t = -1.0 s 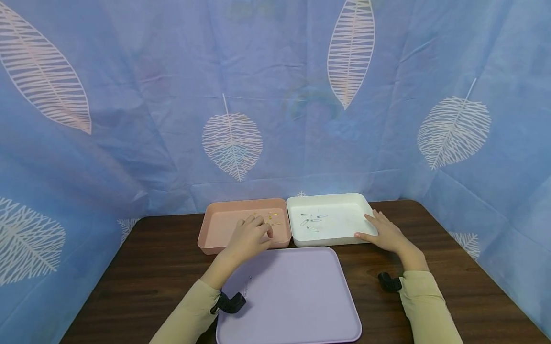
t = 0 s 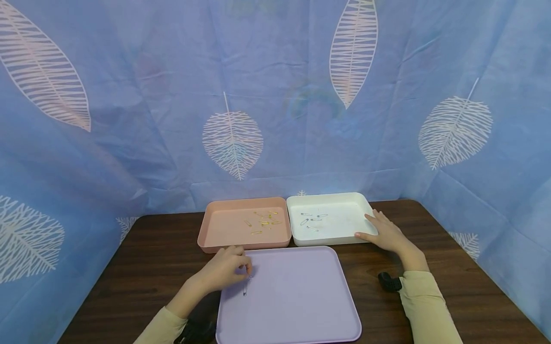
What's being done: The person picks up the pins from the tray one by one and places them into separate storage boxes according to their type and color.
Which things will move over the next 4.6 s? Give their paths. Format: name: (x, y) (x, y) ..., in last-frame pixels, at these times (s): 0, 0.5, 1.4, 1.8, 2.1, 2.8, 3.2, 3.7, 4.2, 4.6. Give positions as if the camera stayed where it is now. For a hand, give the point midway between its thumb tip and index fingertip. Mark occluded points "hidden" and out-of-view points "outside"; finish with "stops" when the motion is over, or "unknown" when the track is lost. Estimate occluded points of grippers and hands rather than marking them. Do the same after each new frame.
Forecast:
silver safety pin: (245, 290) (246, 290) (251, 288) (260, 279) (266, 268) (285, 248) (295, 240) (309, 229) (322, 222) (327, 221)
left hand: (254, 277) (251, 287) (251, 285) (257, 276) (265, 269) (285, 249) (294, 241) (308, 229) (322, 221) (326, 219)

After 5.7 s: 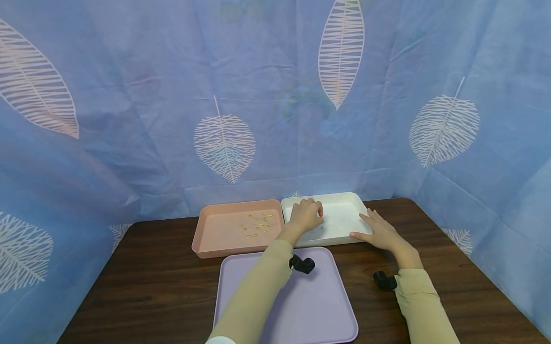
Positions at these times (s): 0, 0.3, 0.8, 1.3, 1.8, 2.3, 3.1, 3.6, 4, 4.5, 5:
silver safety pin: (244, 280) (244, 280) (244, 280) (244, 280) (244, 280) (244, 280) (244, 280) (245, 282) (248, 282) (255, 273) (267, 258)
left hand: (328, 218) (326, 218) (317, 219) (302, 230) (285, 247) (262, 263) (252, 282) (248, 283) (246, 283) (253, 273) (267, 258)

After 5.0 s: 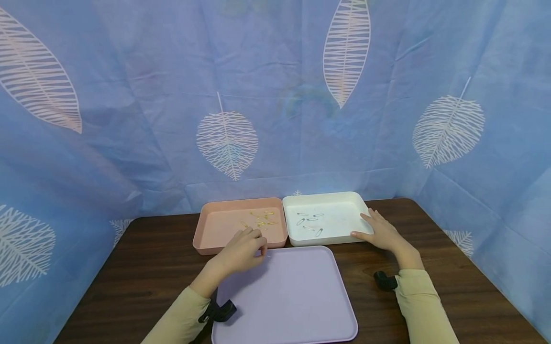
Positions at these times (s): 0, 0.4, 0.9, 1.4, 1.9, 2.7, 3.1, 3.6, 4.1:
silver safety pin: (268, 256) (281, 245) (295, 232) (308, 223) (321, 218) (328, 220) hidden hidden hidden
left hand: (268, 256) (280, 246) (295, 232) (309, 223) (321, 217) (329, 218) (329, 219) (329, 217) (324, 214)

